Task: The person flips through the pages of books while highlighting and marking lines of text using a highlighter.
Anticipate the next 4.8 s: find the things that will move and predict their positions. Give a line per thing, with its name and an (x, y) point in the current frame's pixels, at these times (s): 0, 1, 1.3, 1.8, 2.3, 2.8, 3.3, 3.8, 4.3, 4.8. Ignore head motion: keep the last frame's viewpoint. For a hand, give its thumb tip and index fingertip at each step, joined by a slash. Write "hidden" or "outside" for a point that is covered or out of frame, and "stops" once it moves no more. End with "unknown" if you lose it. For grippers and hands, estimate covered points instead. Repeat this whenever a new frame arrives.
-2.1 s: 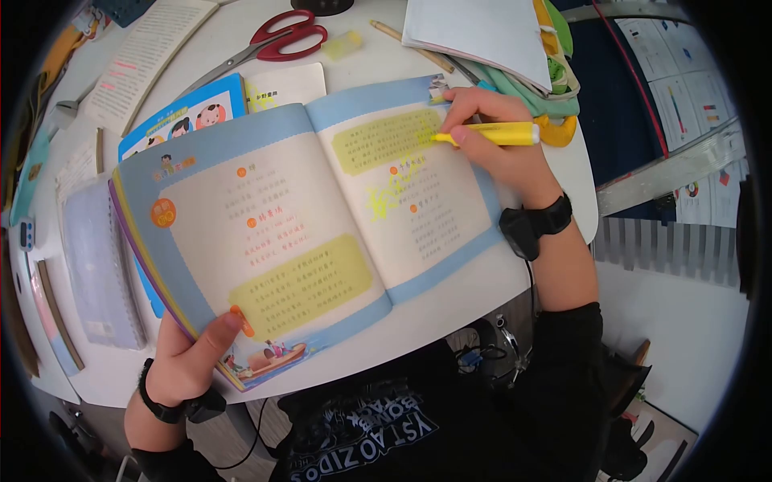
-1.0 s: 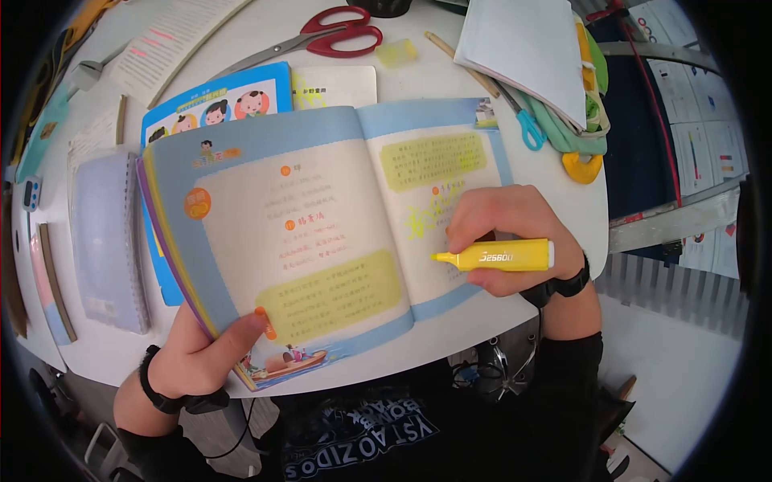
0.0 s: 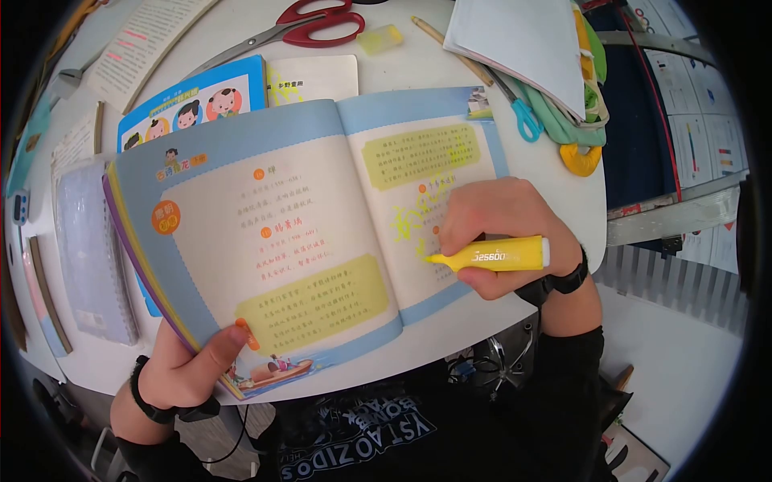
yellow highlighter: (493, 254) (506, 256) (496, 261) (518, 247) (503, 224) (510, 230) (506, 227) (506, 224) (509, 230) (506, 222)
right hand: (462, 270)/(461, 251) (473, 277)/(472, 258) (470, 277)/(468, 259) (492, 277)/(482, 252) (501, 254)/(477, 214) (500, 254)/(483, 225) (481, 251)/(476, 222) (480, 245)/(473, 221) (480, 255)/(477, 232) (480, 247)/(475, 225)

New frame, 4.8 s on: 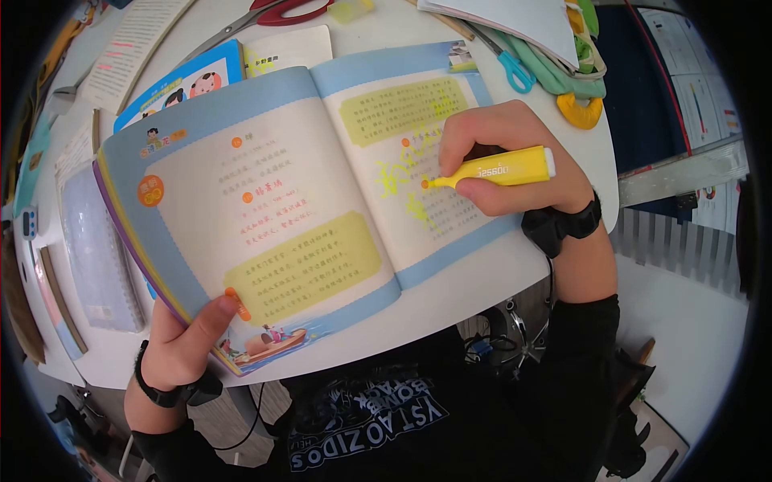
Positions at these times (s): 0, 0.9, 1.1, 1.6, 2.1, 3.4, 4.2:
yellow highlighter: (497, 169) (503, 160) (504, 163) (515, 140) (516, 145) (523, 119) (526, 78)
left hand: (224, 305)/(232, 267) (225, 302)/(231, 263) (223, 303)/(227, 263) (222, 302)/(227, 263) (221, 304)/(224, 262) (215, 306)/(210, 259) (217, 302)/(220, 263)
right hand: (472, 198)/(464, 175) (470, 181)/(468, 164) (469, 185)/(470, 168) (475, 150)/(479, 141) (473, 162)/(481, 154) (478, 124)/(489, 126) (496, 59)/(486, 62)

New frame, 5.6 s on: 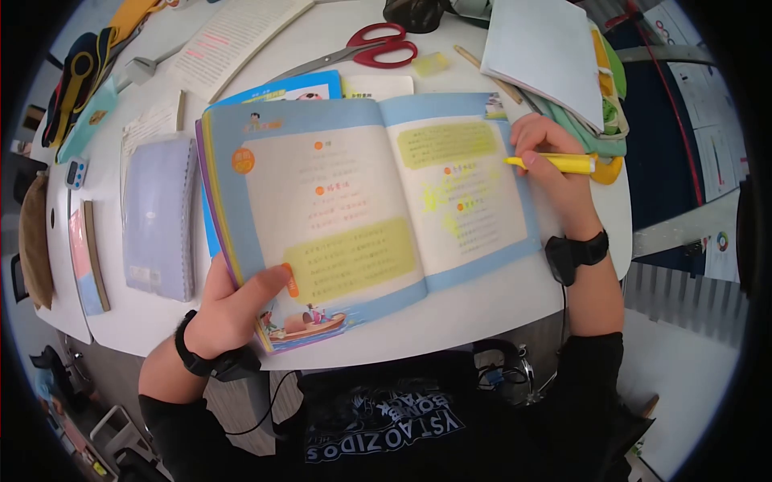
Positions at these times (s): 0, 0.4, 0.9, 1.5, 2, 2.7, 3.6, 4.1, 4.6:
open poetry book with blue-bordered pages: (405, 198) (394, 189) (393, 188) (391, 189) (390, 189) stops
yellow highlighter: (552, 163) (550, 174) (541, 176) (542, 176) (543, 181) (548, 171) (550, 174) (555, 180) (543, 151)
left hand: (279, 273)/(294, 246) (265, 269)/(276, 227) (262, 267)/(269, 229) (262, 270)/(268, 230) (261, 270)/(265, 228) (255, 271)/(256, 229) (249, 271)/(249, 231) stops
right hand: (522, 160)/(526, 157) (518, 175)/(526, 170) (509, 179)/(517, 172) (508, 177)/(517, 171) (510, 182)/(521, 177) (513, 169)/(523, 167) (515, 175)/(529, 172) (518, 182)/(528, 179) (516, 152)/(520, 123)

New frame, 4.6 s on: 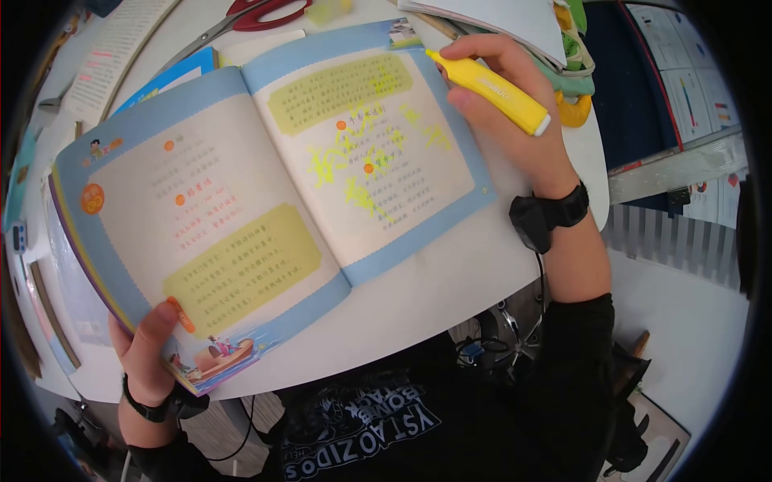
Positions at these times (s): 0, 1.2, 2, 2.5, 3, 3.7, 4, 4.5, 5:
yellow highlighter: (491, 90) (502, 102) (493, 86) (498, 87) (492, 88) (497, 89) (494, 87) (495, 96) (504, 97)
right hand: (452, 97)/(452, 58) (475, 83)/(462, 97) (463, 81)/(454, 64) (458, 87)/(455, 77) (451, 88)/(455, 79) (454, 89)/(458, 79) (454, 85)/(456, 74) (459, 93)/(457, 86) (460, 95)/(461, 88)

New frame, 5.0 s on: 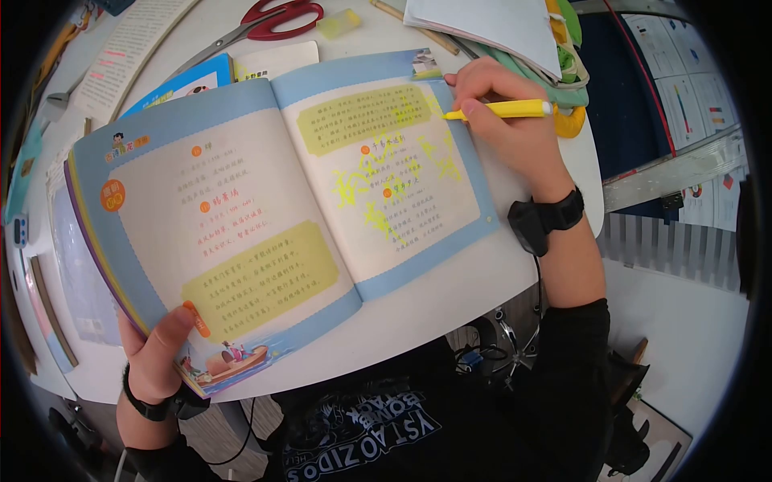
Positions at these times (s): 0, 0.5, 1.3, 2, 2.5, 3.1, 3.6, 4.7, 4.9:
open poetry book with blue-bordered pages: (314, 190) (313, 192) (313, 190) (327, 207) stops
yellow highlighter: (502, 110) (503, 104) (497, 91) (483, 96) (487, 103) (491, 99) (497, 99) (506, 99) (503, 103)
left hand: (180, 316)/(176, 265) (179, 319)/(173, 262) (180, 316)/(176, 263) (190, 328)/(196, 280) (186, 323)/(190, 276) (189, 327)/(193, 276) (188, 327)/(188, 276) (186, 328)/(189, 282) (188, 328)/(193, 283)
right hand: (461, 108)/(462, 101) (464, 101)/(463, 97) (461, 89)/(462, 67) (455, 97)/(451, 84) (457, 106)/(454, 95) (461, 96)/(461, 89) (463, 97)/(465, 91) (472, 93)/(466, 90) (469, 99)/(465, 95)

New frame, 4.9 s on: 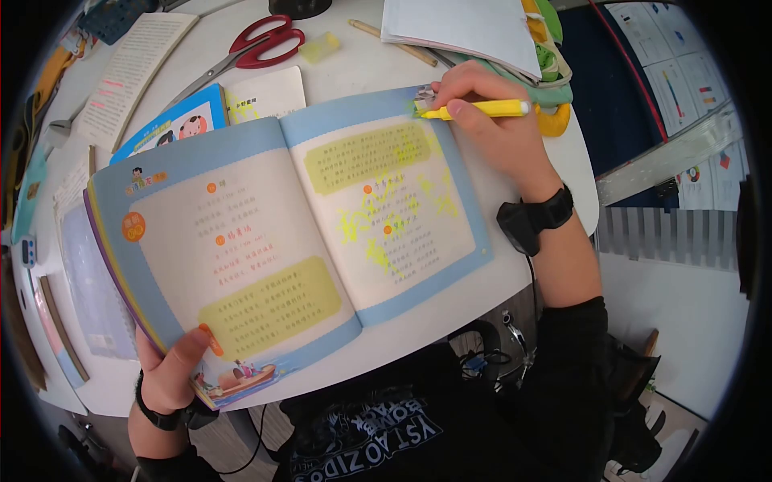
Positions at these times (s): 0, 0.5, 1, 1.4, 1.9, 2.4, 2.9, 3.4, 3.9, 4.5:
open poetry book with blue-bordered pages: (318, 221) (320, 223) (324, 220) (320, 223) (321, 224) (316, 226) (329, 226) (337, 220) (335, 223) hidden
yellow highlighter: (480, 110) (494, 86) (477, 86) (471, 107) (469, 114) (519, 106) (378, 300) (438, 128) (444, 146) (421, 163)
left hand: (197, 336)/(201, 295) (196, 338)/(196, 291) (204, 324)/(212, 297) (207, 331)/(216, 286) (206, 334)/(219, 293) (207, 328)/(219, 300) (180, 345)/(217, 270) (225, 326)/(228, 278) (222, 333)/(230, 284) unknown
right hand: (447, 109)/(443, 106) (464, 81)/(456, 60) (470, 101)/(454, 74) (458, 120)/(436, 92) (459, 127)/(445, 110) (483, 146)/(495, 125) (389, 349)/(388, 340) (425, 127)/(384, 112) (401, 148)/(398, 126) (398, 165)/(382, 158)

